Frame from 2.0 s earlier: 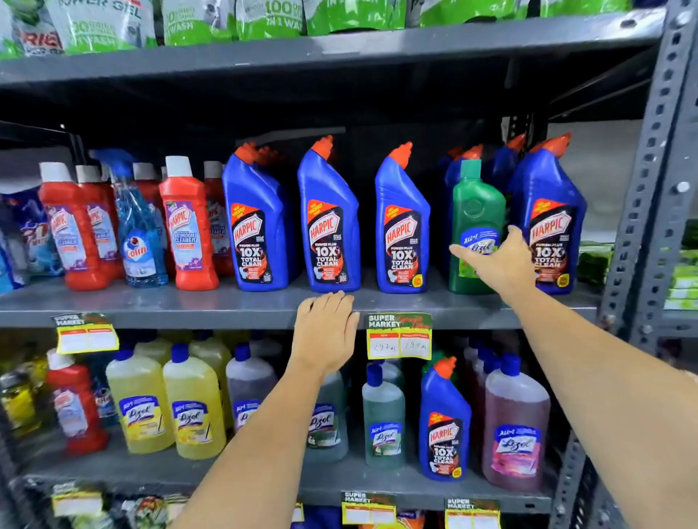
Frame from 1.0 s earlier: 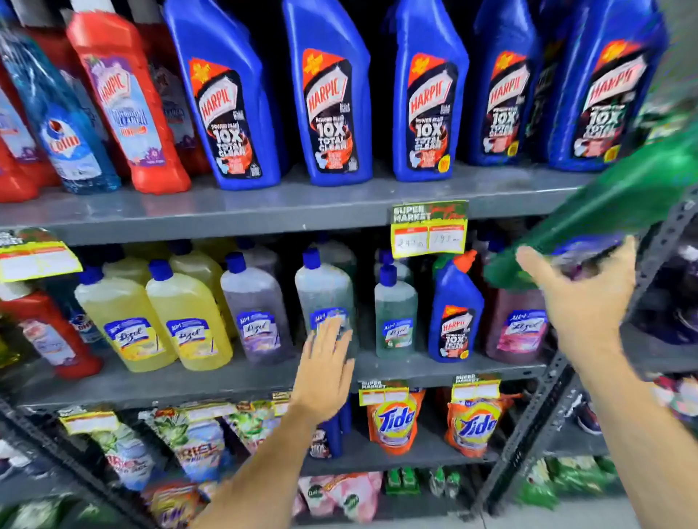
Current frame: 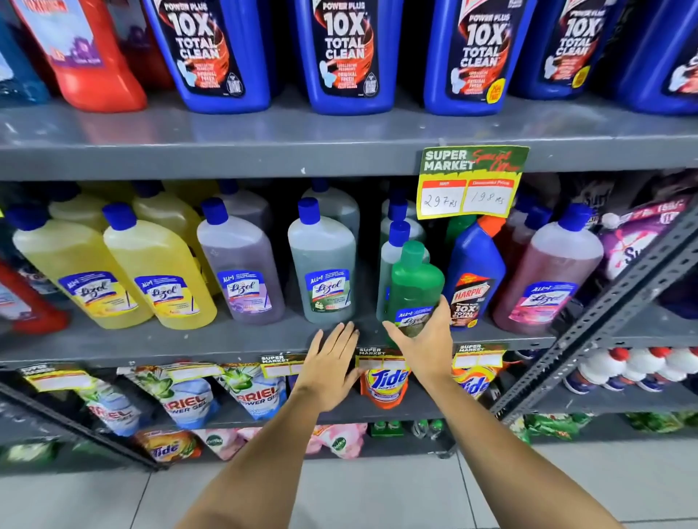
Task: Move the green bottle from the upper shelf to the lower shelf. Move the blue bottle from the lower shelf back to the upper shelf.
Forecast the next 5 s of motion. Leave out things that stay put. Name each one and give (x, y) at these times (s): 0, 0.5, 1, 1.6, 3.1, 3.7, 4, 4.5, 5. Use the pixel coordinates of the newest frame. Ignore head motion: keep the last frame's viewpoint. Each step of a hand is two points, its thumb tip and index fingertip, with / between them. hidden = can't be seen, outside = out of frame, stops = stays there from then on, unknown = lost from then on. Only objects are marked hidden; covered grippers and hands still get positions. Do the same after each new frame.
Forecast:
blue Harpic bottle: (473, 275) (473, 275) (472, 274) (503, 298) outside outside outside outside outside
left hand: (358, 364)/(353, 330) (360, 362)/(355, 328) (366, 360)/(353, 331) (380, 328)/(370, 295) (420, 129)/(395, 134) (416, 128)/(393, 135) (418, 127)/(394, 132) (419, 129)/(394, 135) (375, 247)/(372, 209)
right hand: (384, 323)/(427, 295) (384, 325)/(426, 296) (453, 294)/(512, 280) (460, 317)/(511, 299) (601, 16)/outside (549, 64)/(674, 22) (548, 68)/(665, 27) (545, 68)/(672, 27) (561, 234)/(570, 220)

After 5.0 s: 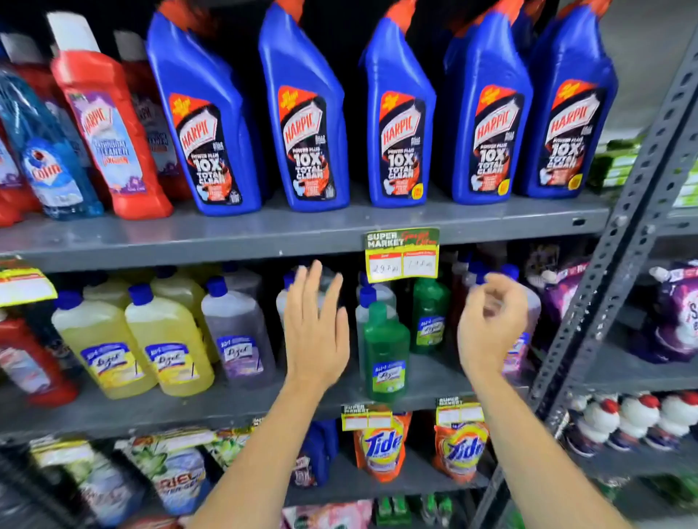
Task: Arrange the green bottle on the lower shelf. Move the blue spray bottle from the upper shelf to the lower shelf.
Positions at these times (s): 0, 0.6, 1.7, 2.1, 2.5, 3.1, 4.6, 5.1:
green Lizol bottle: (385, 354) (385, 345) (437, 335) (438, 329) (437, 328) (438, 330) hidden hidden
blue Colin spray bottle: (41, 147) (41, 147) (41, 147) (41, 147) (41, 147) (41, 147) (41, 147) (35, 126)
left hand: (338, 306)/(334, 277) (343, 431)/(335, 407) (342, 437)/(337, 408) (342, 435)/(336, 409) (342, 433)/(336, 409) (340, 412)/(338, 406) outside outside
right hand: (481, 288)/(487, 277) (357, 368)/(404, 341) (407, 361)/(454, 337) (410, 360)/(450, 339) (410, 357)/(449, 338) (423, 359)/(472, 339) (29, 154)/(51, 127) outside/(67, 118)

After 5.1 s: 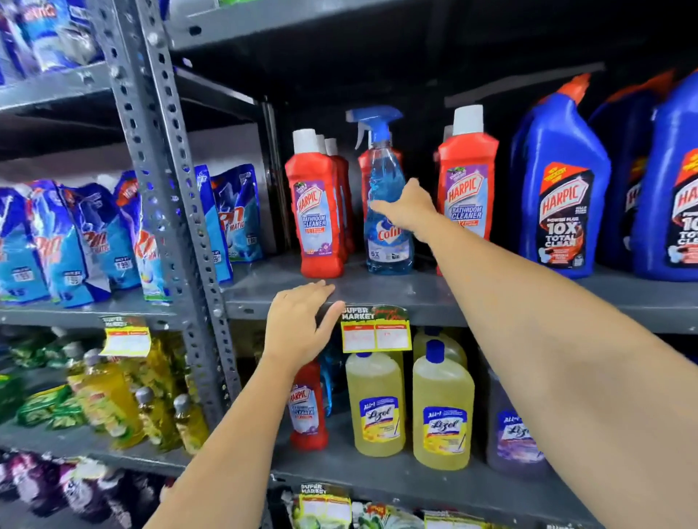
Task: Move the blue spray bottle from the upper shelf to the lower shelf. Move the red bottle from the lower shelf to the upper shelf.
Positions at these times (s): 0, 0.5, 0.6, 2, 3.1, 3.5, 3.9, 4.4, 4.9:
blue Colin spray bottle: (385, 196) (387, 185) (384, 178) (376, 421) (360, 419) stops
red Harpic bottle: (306, 404) (306, 404) (306, 404) (306, 404) (303, 392) (279, 400) (314, 241) (361, 203) (375, 206)
left hand: (339, 300)/(332, 289) (338, 302)/(330, 290) (338, 302)/(330, 292) (314, 509)/(309, 477) (314, 517)/(309, 468) (314, 517)/(310, 470) (296, 368)/(296, 347) (312, 303)/(309, 293) (313, 302)/(309, 291)
right hand: (369, 203)/(404, 190) (364, 202)/(394, 188) (360, 197)/(392, 183) (365, 450)/(388, 417) (294, 406)/(322, 386) (276, 419)/(293, 399) (306, 273)/(321, 258) (351, 213)/(377, 209) (368, 282)/(391, 246)

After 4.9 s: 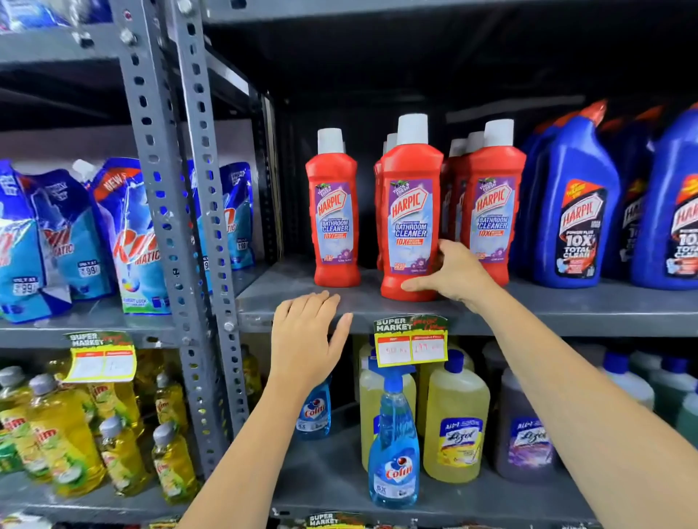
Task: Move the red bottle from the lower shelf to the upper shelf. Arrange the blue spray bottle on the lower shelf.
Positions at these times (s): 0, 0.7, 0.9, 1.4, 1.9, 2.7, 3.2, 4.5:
blue Colin spray bottle: (394, 438) (394, 438) (394, 438) (394, 438) (394, 438) (384, 432) (337, 419) (305, 407)
red Harpic bottle: (410, 212) (399, 206) (399, 206) (398, 206) (396, 221) stops
left hand: (344, 313)/(333, 300) (344, 312)/(333, 300) (345, 312)/(334, 300) (342, 315)/(334, 300) (335, 428)/(336, 403) outside/(320, 514) outside/(325, 493) outside/(320, 505)
right hand: (399, 290)/(416, 253) (395, 276)/(403, 248) (393, 275)/(405, 246) (400, 257)/(418, 245) (457, 371)/(452, 371) (381, 481)/(400, 448) (335, 465)/(356, 437) (302, 447)/(318, 421)

